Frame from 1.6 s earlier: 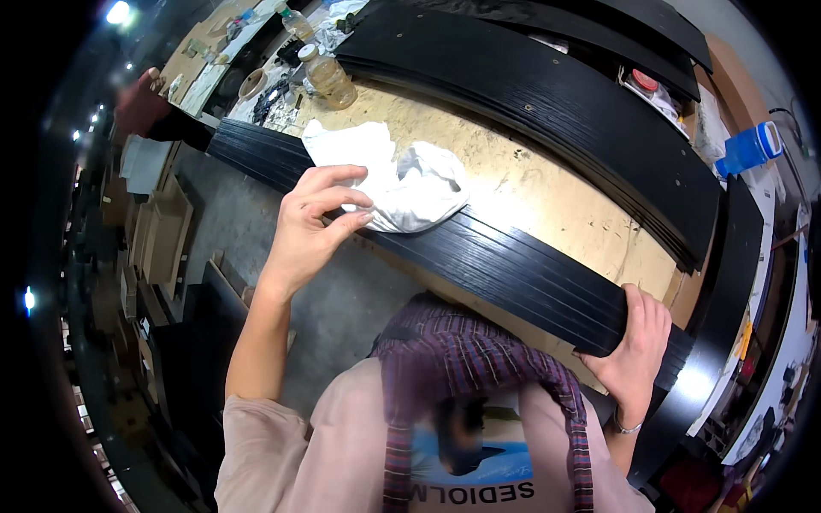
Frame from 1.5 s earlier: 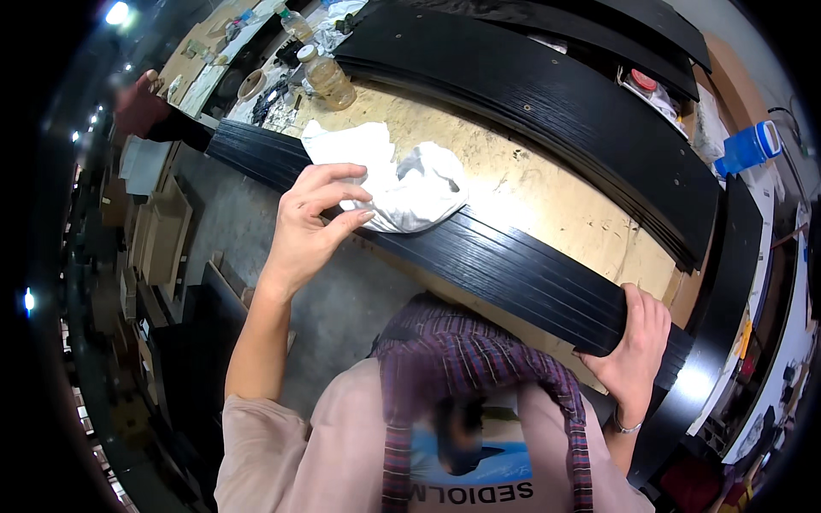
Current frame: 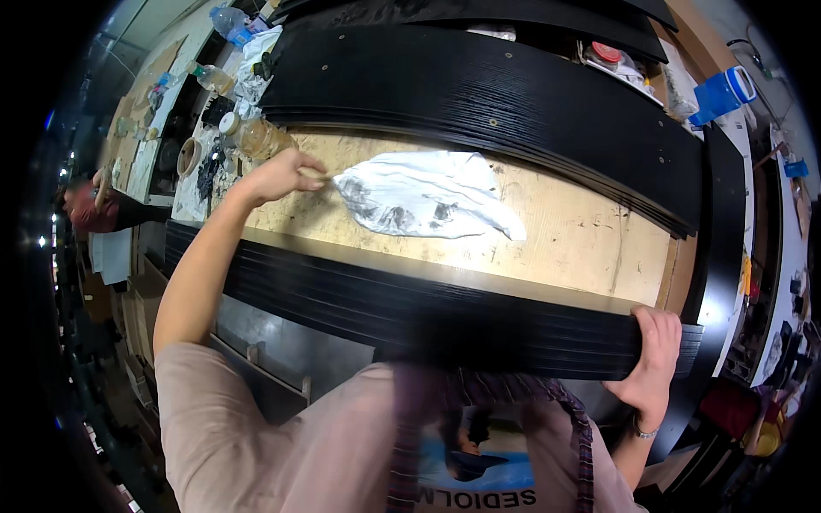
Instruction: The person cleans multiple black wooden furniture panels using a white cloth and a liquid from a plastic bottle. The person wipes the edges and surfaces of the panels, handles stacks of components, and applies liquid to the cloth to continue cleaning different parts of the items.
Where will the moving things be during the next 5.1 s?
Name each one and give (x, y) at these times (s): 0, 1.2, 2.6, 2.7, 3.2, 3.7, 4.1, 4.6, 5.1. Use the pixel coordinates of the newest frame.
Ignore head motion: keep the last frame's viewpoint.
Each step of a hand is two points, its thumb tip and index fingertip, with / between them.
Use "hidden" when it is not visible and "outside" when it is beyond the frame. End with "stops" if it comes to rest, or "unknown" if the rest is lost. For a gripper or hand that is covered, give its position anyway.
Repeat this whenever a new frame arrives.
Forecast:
white cloth: (423, 195) (423, 195) (423, 195) (423, 195) (425, 198) (328, 216) (393, 235) (535, 278) (395, 263)
stack of black wooden panels: (430, 318) (444, 323) (427, 317) (427, 317) (433, 319) (445, 307) (469, 302) (459, 305) (505, 319)
white-capped plastic bottle of amber liquid: (258, 137) (303, 171) (269, 146) stops
left hand: (322, 180)/(319, 179) (349, 187)/(346, 183) (272, 167)/(266, 168) (298, 198)/(291, 178) (372, 197)/(369, 180) (366, 326)/(365, 301) (444, 337)/(453, 301) (510, 349)/(530, 334) (440, 308)/(429, 296)

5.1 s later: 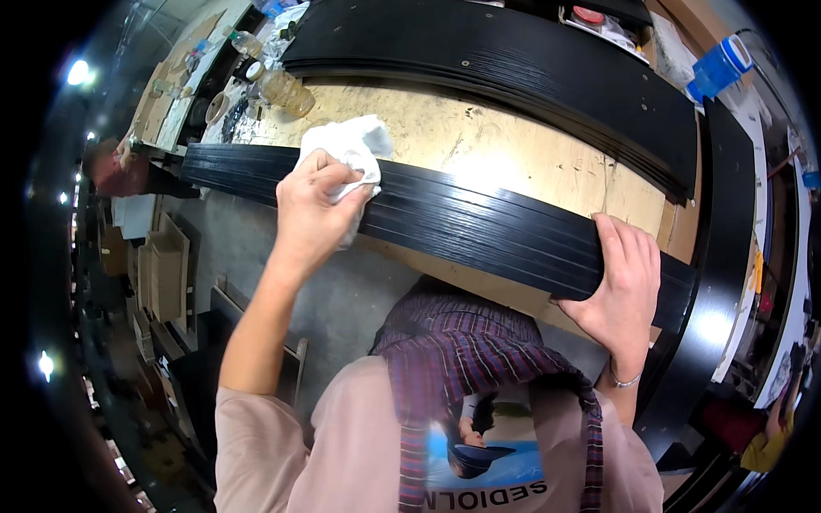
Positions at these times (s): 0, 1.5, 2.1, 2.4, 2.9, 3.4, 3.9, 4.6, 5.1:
white cloth: (344, 151) (279, 168) (304, 172) (192, 167) (210, 153) (267, 151) (223, 162) (226, 158) (212, 169)
stack of black wooden panels: (449, 221) (420, 212) (394, 198) (362, 185) (319, 180) (331, 194) (324, 201) (320, 199) (318, 190)
left hand: (378, 193)/(370, 182) (325, 178)/(309, 174) (337, 180)/(323, 175) (208, 162)/(199, 164) (234, 151)/(231, 151) (268, 172)/(264, 173) (241, 170)/(234, 171) (229, 171)/(224, 167) (239, 180)/(232, 176)
right hand: (567, 287)/(599, 217) (566, 287)/(596, 216) (578, 291)/(606, 218) (576, 291)/(606, 212) (402, 239)/(402, 159) (399, 236)/(394, 163) (397, 250)/(390, 171) (394, 245)/(390, 167) (388, 230)/(391, 157)

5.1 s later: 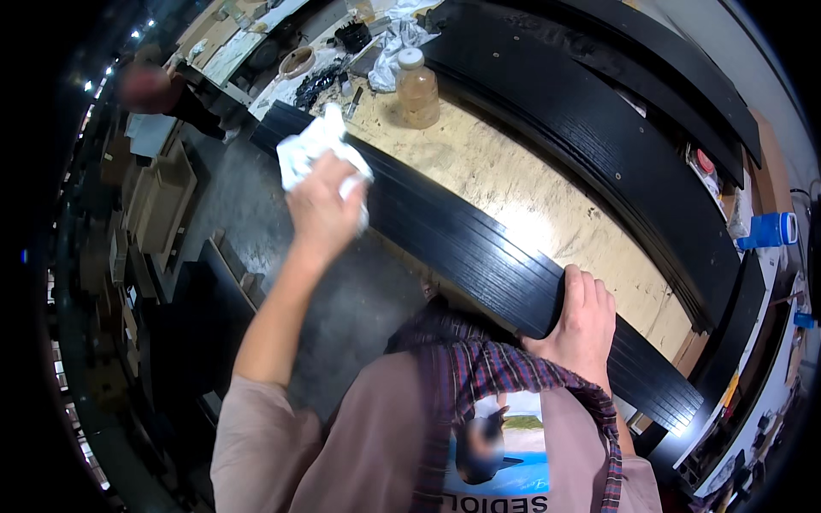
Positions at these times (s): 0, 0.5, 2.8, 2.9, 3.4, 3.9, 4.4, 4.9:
white cloth: (318, 151) (378, 157) (260, 118) (283, 99) (484, 133) (518, 176) (556, 167) (592, 170)
stack of black wooden panels: (468, 251) (475, 257) (448, 227) (459, 234) (495, 268) (487, 261) (488, 264) (493, 273)
left hand: (367, 191)/(359, 183) (400, 209)/(387, 201) (287, 123)/(279, 123) (294, 104)/(290, 106) (484, 95)/(469, 104) (511, 156)/(506, 146) (606, 130)/(589, 128) (526, 99)/(525, 104)

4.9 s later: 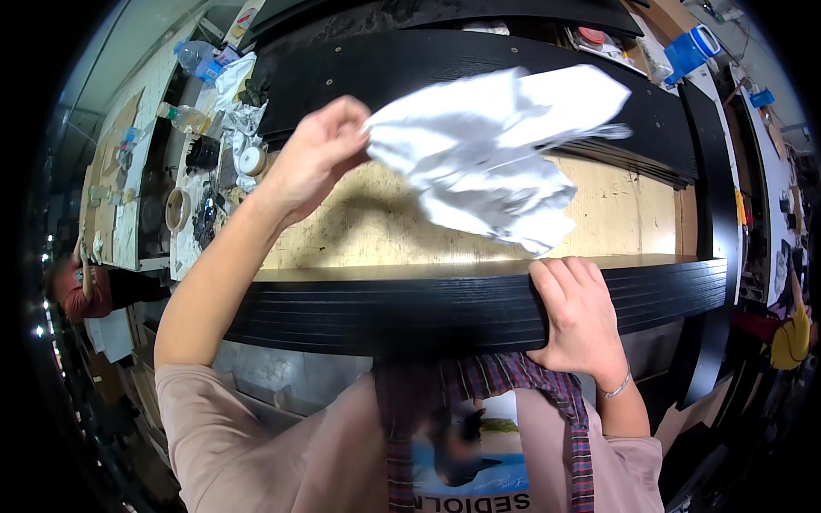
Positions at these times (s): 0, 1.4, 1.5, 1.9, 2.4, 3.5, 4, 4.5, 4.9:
white cloth: (488, 151) (464, 184) (464, 184) (464, 184) (464, 184) (441, 189) (169, 362) (278, 383) (317, 358)
stack of black wooden panels: (462, 310) (476, 309) (478, 310) (481, 309) (471, 308) (467, 311) (438, 306) (449, 308) (457, 309)
white-capped plastic bottle of amber liquid: (260, 163) (298, 196) (295, 194) (307, 191) (299, 178) (261, 173) stops
left hand: (372, 126)/(376, 130) (338, 204)/(334, 201) (338, 202)/(334, 198) (354, 199)/(347, 192) (318, 191)/(306, 171) (367, 190)/(365, 188) (162, 380)/(148, 349) (333, 325)/(325, 308) (399, 313)/(399, 301)

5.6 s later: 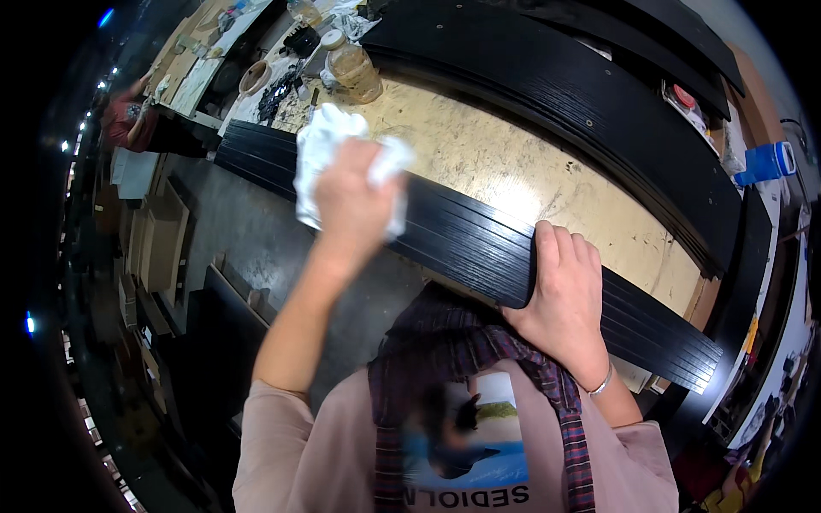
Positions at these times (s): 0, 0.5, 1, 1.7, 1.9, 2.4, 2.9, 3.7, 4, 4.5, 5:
white cloth: (340, 154) (257, 155) (173, 138) (263, 145) (252, 162) (294, 146) (274, 162) (242, 144) (239, 143) (230, 142) (211, 134)
stack of black wooden panels: (468, 241) (460, 238) (391, 188) (336, 162) (329, 160) (343, 156) (343, 168) (321, 169) (317, 168) (317, 166) (307, 168)
left hand: (400, 169)/(393, 156) (325, 151)/(310, 148) (229, 128)/(223, 126) (261, 139)/(268, 121) (273, 145)/(279, 139) (237, 166)/(235, 153) (233, 165)/(227, 161) (228, 150)/(256, 126) (234, 156)/(258, 126) stops
right hand: (514, 297)/(542, 225) (506, 287)/(542, 228) (506, 299)/(539, 213) (335, 213)/(339, 136) (328, 210)/(329, 133) (334, 216)/(336, 136) (335, 226)/(341, 141) (323, 209)/(326, 137) (320, 208)/(324, 136) stops

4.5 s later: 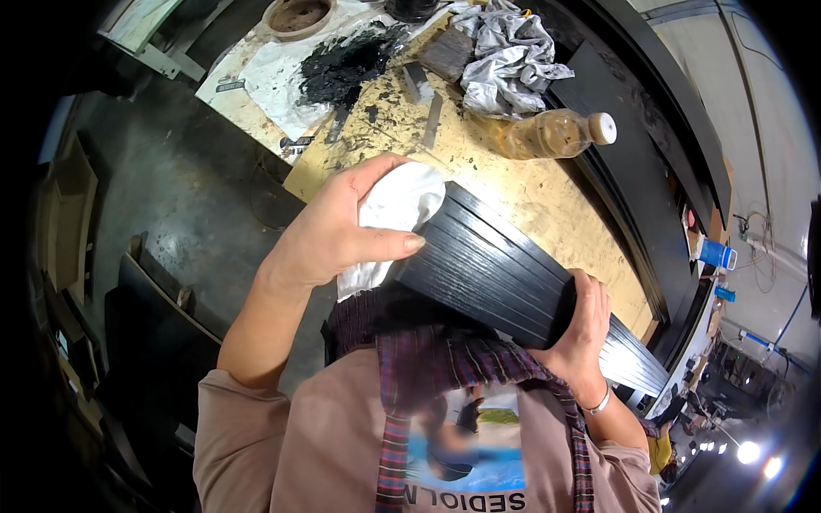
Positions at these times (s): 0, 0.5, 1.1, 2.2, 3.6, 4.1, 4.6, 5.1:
white cloth: (395, 212) (387, 204) (383, 202) (527, 196) (543, 206) (661, 271) (602, 221) (558, 200)
stack of black wooden panels: (511, 272) (502, 275) (504, 278) (582, 333) (593, 336) stops
left hand: (416, 245)/(427, 171) (397, 247)/(418, 172) (406, 236)/(416, 175) (494, 187)/(476, 179) (558, 191)/(549, 179) (676, 263)/(670, 257) (626, 190)/(614, 194) (541, 209)/(537, 196)
right hand: (527, 331)/(572, 269) (520, 328)/(571, 265) (527, 331)/(569, 266) (568, 366)/(607, 315) (582, 351)/(607, 312) (585, 350)/(609, 314) unknown

